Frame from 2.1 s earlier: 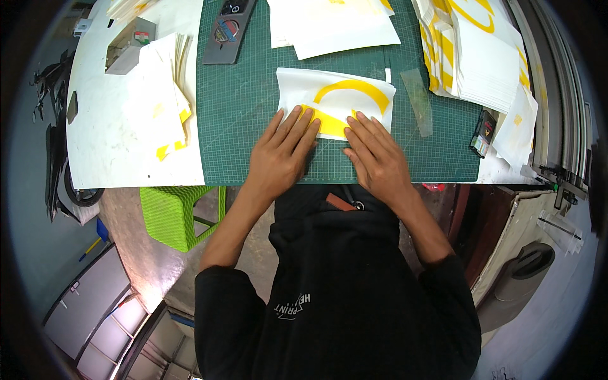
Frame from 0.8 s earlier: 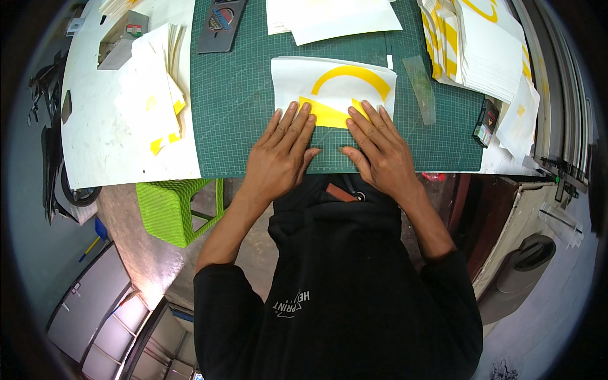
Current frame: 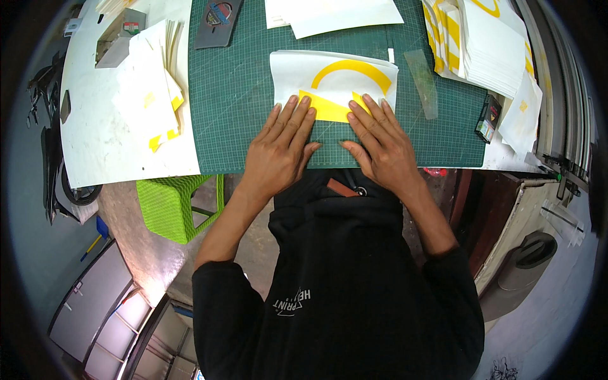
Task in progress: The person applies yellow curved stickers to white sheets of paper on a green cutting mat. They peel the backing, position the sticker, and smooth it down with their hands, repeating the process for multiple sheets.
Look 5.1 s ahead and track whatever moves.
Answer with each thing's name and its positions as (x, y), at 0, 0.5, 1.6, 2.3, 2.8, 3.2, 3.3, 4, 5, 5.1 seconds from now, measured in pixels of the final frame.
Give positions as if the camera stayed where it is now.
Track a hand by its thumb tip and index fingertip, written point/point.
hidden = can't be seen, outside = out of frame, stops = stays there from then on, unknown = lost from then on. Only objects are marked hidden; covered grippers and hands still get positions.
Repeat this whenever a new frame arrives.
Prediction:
white paper envelope with yellow logo: (333, 87) (334, 87) (334, 86) (332, 86) (333, 92) (335, 92) (335, 90) (334, 90) (338, 109) (337, 109)
left hand: (316, 145)/(314, 108) (319, 153)/(304, 108) (337, 159)/(333, 115) (317, 156)/(311, 115) (328, 168)/(313, 125) (328, 169)/(315, 126) (328, 168)/(315, 126) (336, 156)/(328, 118) (351, 173)/(351, 136) (340, 165)/(347, 135)
right hand: (345, 147)/(350, 118) (365, 142)/(369, 118) (339, 148)/(341, 118) (380, 131)/(390, 113) (359, 141)/(366, 124) (336, 111)/(356, 113) (329, 113)/(351, 111) (355, 136)/(356, 117) (343, 76)/(354, 72) (344, 75)/(356, 73)

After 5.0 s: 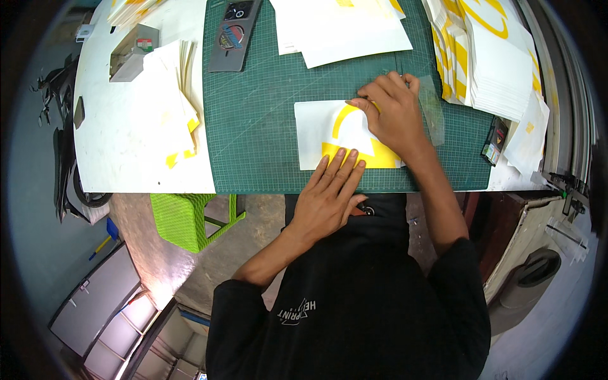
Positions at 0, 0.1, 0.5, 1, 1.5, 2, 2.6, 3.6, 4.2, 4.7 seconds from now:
left hand: (359, 196)/(361, 161) (349, 188)/(356, 159) (341, 164)/(343, 128) (345, 160)/(330, 112) (344, 161)/(339, 121) (343, 179)/(349, 157) (350, 181)/(348, 167) (349, 180)/(351, 154) (338, 164)/(327, 131) (338, 162)/(316, 117)
right hand: (354, 102)/(364, 98) (354, 101)/(366, 99) (354, 101)/(371, 95) (355, 102)/(371, 94) (364, 141)/(365, 126) (331, 136)/(333, 123) (332, 146)/(326, 128) (324, 102)/(328, 103) stops

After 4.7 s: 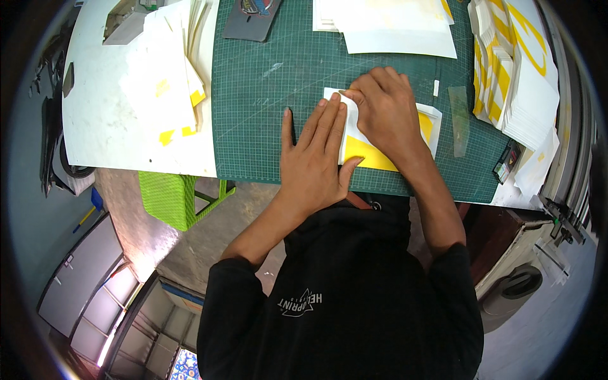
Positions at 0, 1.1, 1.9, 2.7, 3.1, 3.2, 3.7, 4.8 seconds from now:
white paper envelope with yellow logo: (380, 131) (380, 131) (374, 130) (376, 126) (372, 114) stops
clear plastic creasing strip: (459, 122) (459, 122) (459, 122) (459, 120) (462, 132) (425, 132) (442, 136) (379, 98)
left hand: (358, 157)/(343, 106) (330, 159)/(333, 88) unknown
right hand: (349, 93)/(355, 92) (349, 94)/(356, 80) (389, 146)/(416, 102) (433, 121)/(457, 108) (449, 132)/(461, 134) (415, 150)/(428, 143) (422, 149)/(433, 138) (374, 109)/(376, 96)

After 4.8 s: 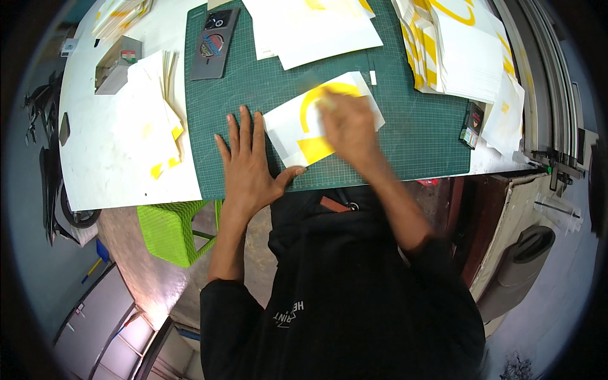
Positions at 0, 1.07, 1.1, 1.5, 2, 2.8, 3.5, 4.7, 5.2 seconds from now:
white paper envelope with yellow logo: (324, 119) (317, 123) (317, 122) (317, 122) (321, 119) (330, 139) stops
clear plastic creasing strip: (321, 101) (417, 119) (417, 120) (415, 117) (415, 117) (413, 126) (413, 128) (406, 108) (406, 108)
left hand: (297, 168)/(253, 114) (357, 141)/(351, 117) (356, 149)/(352, 129) (333, 146)/(313, 111) (348, 144)/(330, 105) (330, 150)/(329, 115) (349, 154)/(332, 109) (351, 160)/(335, 116) (350, 156)/(327, 109)
right hand: (323, 113)/(321, 101) (414, 123)/(423, 109) (414, 122)/(423, 108) (414, 124)/(422, 109) (414, 122)/(422, 109) (410, 123)/(419, 116) (411, 134)/(421, 128) (371, 114)/(378, 114) (369, 112)/(377, 110)

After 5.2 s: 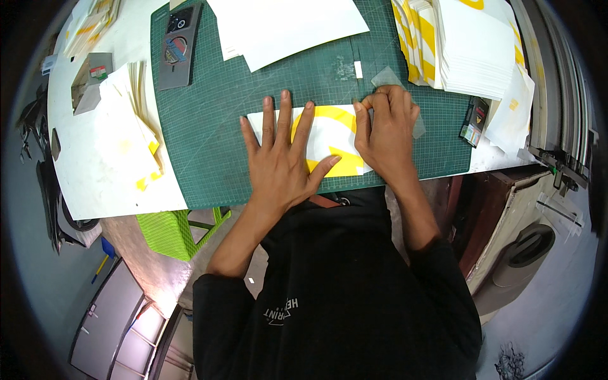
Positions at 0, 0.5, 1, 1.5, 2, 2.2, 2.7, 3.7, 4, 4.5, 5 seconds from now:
white paper envelope with yellow logo: (312, 142) (312, 140) (312, 141) (315, 140) (318, 132) (317, 131) (316, 128) (317, 128) (314, 137) (311, 136) (324, 160)
clear plastic creasing strip: (399, 101) (399, 101) (399, 101) (399, 101) (402, 99) (402, 102) (356, 65) (405, 133) (367, 150) (324, 215) (284, 157)
left hand: (336, 157)/(308, 106) (341, 153)/(336, 108) (342, 154)/(325, 103) (293, 146)/(261, 101) (296, 145)/(259, 106) (319, 156)/(294, 112) (323, 156)/(294, 110) (321, 153)/(303, 111) (327, 121)/(330, 97) (346, 134)/(337, 97) (359, 212)/(356, 197)
right hand: (357, 107)/(366, 104) (357, 101)/(365, 100) (354, 141)/(354, 121) (311, 123)/(330, 102) (395, 112)/(423, 100) (402, 113)/(421, 99) (361, 84)/(358, 68) (400, 144)/(403, 134) (372, 159)/(373, 149) (346, 201)/(346, 200) (310, 135)/(307, 131)

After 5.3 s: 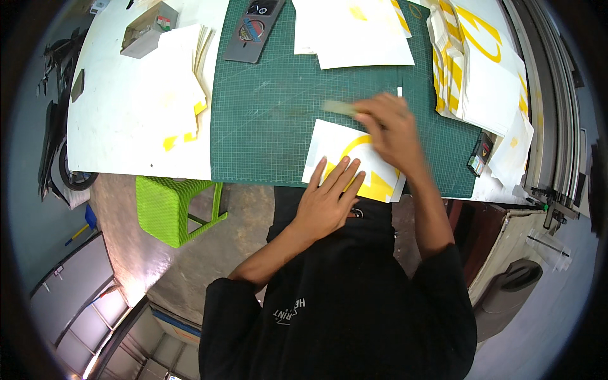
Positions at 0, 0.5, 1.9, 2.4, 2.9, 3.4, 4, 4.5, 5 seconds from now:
white paper envelope with yellow logo: (356, 161) (351, 140) (169, 91) stops
clear plastic creasing strip: (350, 110) (416, 126) stops
white paper sheet with yellow print: (363, 29) (363, 29) (351, 16) (324, 126) (341, 135) (351, 173) (358, 191) (364, 189) (368, 181)
left hand: (357, 203)/(364, 182) (325, 161)/(335, 149) (282, 151)/(287, 138) (265, 119)/(294, 121) (274, 122)/(297, 124) (287, 140)/(308, 143) (281, 131)/(304, 116) (311, 170)/(310, 169) (314, 194)/(321, 183)
right hand: (361, 117)/(358, 109) (403, 181)/(396, 133) (378, 78)/(366, 64) (385, 132)/(387, 116) (404, 136)/(407, 130) (410, 183)/(385, 153) (380, 172)/(346, 164) (379, 167)/(346, 164) (393, 214)/(378, 172)

